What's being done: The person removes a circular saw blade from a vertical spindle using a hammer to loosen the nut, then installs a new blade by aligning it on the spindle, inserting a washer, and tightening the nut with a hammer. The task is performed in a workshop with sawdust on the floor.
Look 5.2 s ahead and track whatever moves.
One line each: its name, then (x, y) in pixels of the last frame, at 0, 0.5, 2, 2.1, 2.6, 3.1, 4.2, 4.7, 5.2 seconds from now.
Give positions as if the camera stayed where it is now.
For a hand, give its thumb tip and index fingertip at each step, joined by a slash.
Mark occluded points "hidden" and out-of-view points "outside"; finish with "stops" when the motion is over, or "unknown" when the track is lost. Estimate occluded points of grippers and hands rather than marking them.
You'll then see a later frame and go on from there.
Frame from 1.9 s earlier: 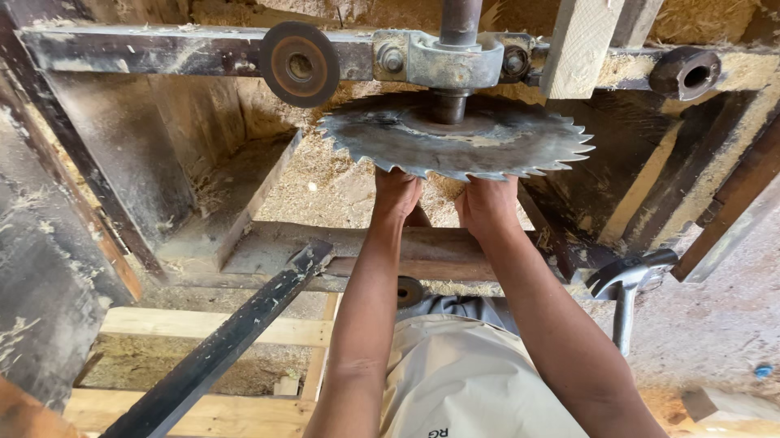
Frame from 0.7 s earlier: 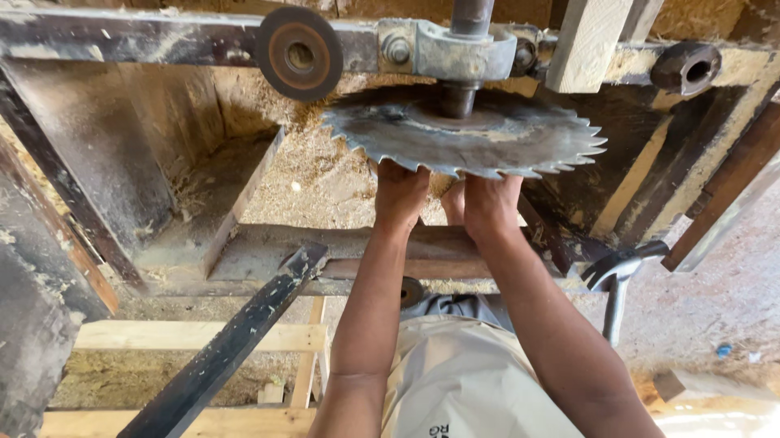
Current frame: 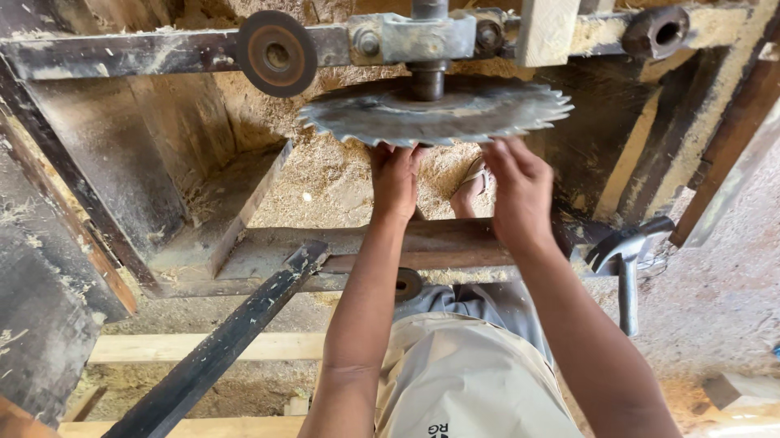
left hand: (413, 134)/(411, 134) (406, 131)/(414, 128) (411, 111)/(421, 107) (407, 114)/(414, 107) (412, 124)/(435, 118) (419, 127)/(439, 118) (436, 117)/(416, 102) (436, 122)/(421, 105) (435, 135)/(425, 105)
right hand: (496, 146)/(485, 136) (642, 295)/(646, 295) (610, 288)/(636, 280) (605, 285)/(633, 277) (606, 283)/(629, 269) (598, 286)/(603, 280) (491, 202)/(504, 182) (474, 186)/(486, 171) (480, 182)/(478, 190)

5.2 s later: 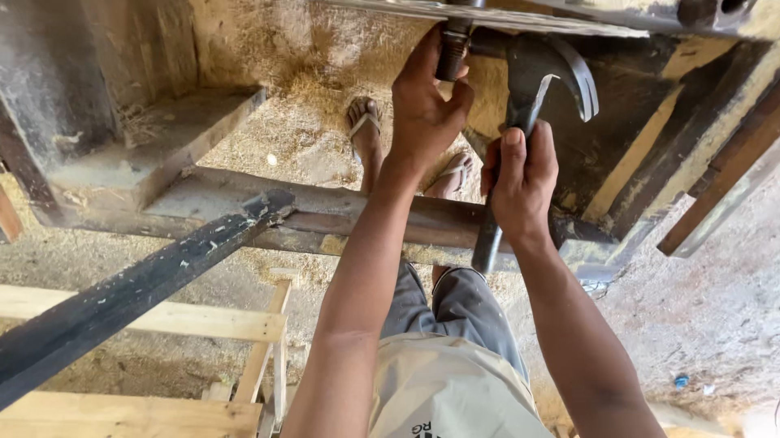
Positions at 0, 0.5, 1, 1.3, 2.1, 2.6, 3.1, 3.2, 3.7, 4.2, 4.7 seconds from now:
small metal ring: (456, 38) (453, 46) (455, 55) (451, 49) (449, 51) (447, 50) (465, 53) (463, 52) (465, 53) hidden hidden
left hand: (462, 81)/(462, 33) (455, 96)/(457, 38) (453, 107)/(460, 44) (454, 106)/(459, 41) (450, 109)/(444, 32) (451, 71)/(443, 46) (463, 50)/(464, 53) (460, 50)/(458, 53) (460, 51)/(463, 58) (455, 58)/(453, 53) (457, 57)/(454, 57)
right hand: (514, 136)/(506, 150) (519, 140)/(494, 149) (522, 135)/(492, 147) (516, 137)/(488, 151) (499, 145)/(497, 151) (517, 158)/(508, 171) (521, 152)/(494, 164) (512, 148)/(488, 162) (518, 144)/(493, 156) (518, 149)/(497, 160) (528, 141)/(501, 155)

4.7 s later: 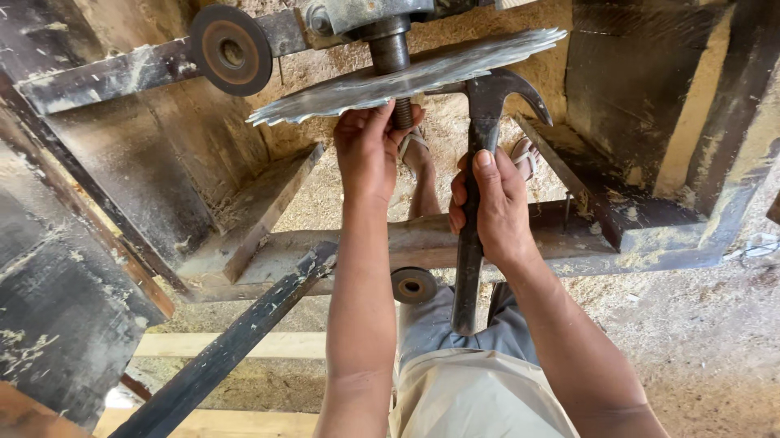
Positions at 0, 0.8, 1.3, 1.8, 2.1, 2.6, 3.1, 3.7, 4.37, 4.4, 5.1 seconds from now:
left hand: (389, 98)/(391, 95) (397, 102)/(414, 118) (386, 97)/(409, 119) (381, 98)/(406, 120) (381, 97)/(405, 119) (379, 95)/(406, 109) (391, 95)/(404, 104) (382, 93)/(412, 98) (368, 94)/(403, 114) (366, 94)/(403, 113) (400, 81)/(386, 97)
right hand: (485, 153)/(466, 173) (474, 152)/(459, 168) (461, 160)/(459, 175) (457, 155)/(454, 171) (463, 151)/(452, 166) (468, 146)/(454, 162) (485, 146)/(465, 160) (467, 146)/(457, 163) (474, 137)/(457, 158) (475, 135)/(459, 157) (494, 146)/(474, 164)

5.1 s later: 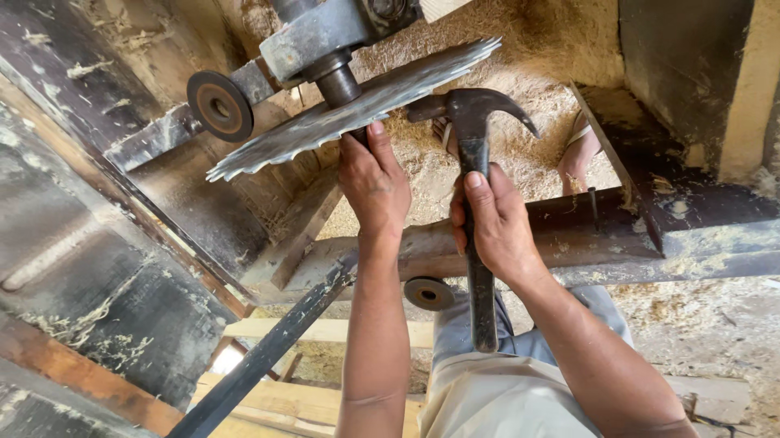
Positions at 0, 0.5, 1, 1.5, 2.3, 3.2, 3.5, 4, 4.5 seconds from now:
left hand: (373, 123)/(375, 131) (366, 134)/(390, 147) (365, 133)/(393, 144) (356, 137)/(387, 152) (346, 127)/(363, 106) (358, 117)/(383, 107) (361, 118)/(381, 110) (357, 112)/(387, 101) (352, 116)/(370, 101)
right hand: (475, 172)/(463, 189) (447, 180)/(446, 156) (440, 182)/(443, 194) (442, 176)/(436, 191) (496, 183)/(491, 199) (453, 172)/(461, 181) (449, 176)/(458, 180) (456, 172)/(463, 178) (471, 176)/(501, 127)

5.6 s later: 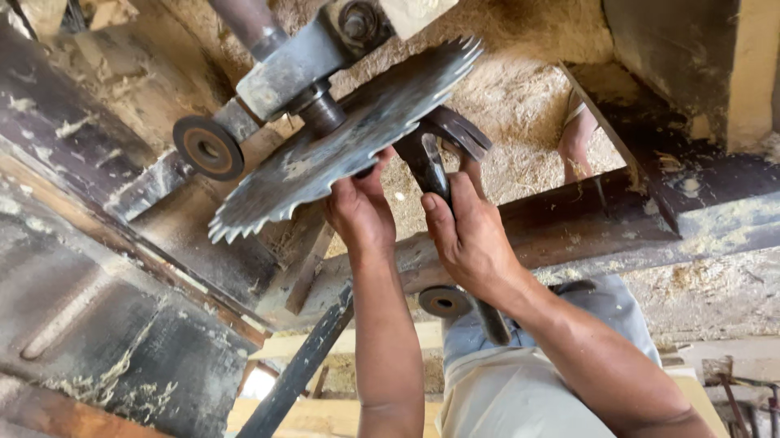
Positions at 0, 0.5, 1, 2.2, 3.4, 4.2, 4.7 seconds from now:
left hand: (332, 166)/(339, 142) (331, 154)/(350, 135) (318, 164)/(346, 146) (318, 167)/(341, 146) (320, 161)/(346, 150) (321, 157)/(338, 140) (310, 166)/(337, 148)
right hand: (430, 201)/(440, 201) (454, 199)/(459, 201) (445, 209)/(466, 152) (453, 212)/(478, 152) (418, 211)/(439, 157) (417, 208)/(441, 149) (419, 203)/(439, 144)

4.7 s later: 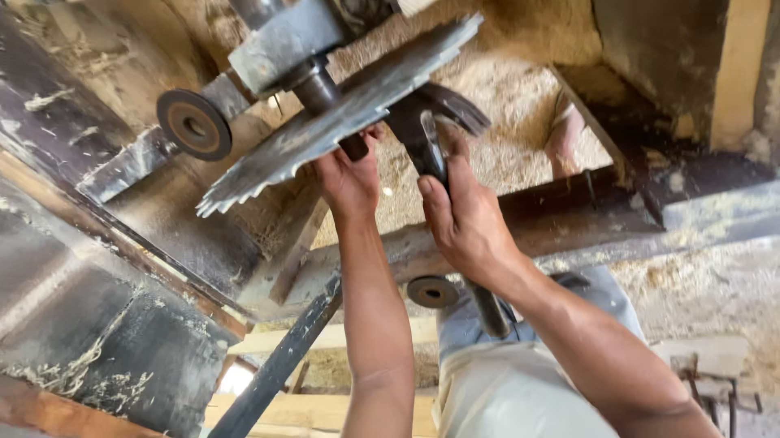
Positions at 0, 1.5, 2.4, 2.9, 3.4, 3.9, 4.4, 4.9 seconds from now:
circular saw blade: (336, 117) (336, 117) (336, 117) (336, 117) (336, 117) (336, 117) (330, 95) (326, 103)
small metal ring: hidden hidden hidden hidden hidden (309, 142) (290, 150) (298, 147)
left hand: (314, 148)/(343, 131) (317, 153)/(333, 147) (310, 150)/(326, 129) (344, 138)/(334, 134) (327, 134)/(329, 136) (317, 139)/(307, 145) (305, 142)/(285, 157) (311, 143)/(292, 151)
right hand: (425, 186)/(446, 129) (426, 194)/(444, 158) (554, 240)/(568, 222) (725, 235)/(764, 237) (775, 258)/outside (405, 201)/(371, 187) (261, 218)/(233, 218) (258, 225)/(225, 223)

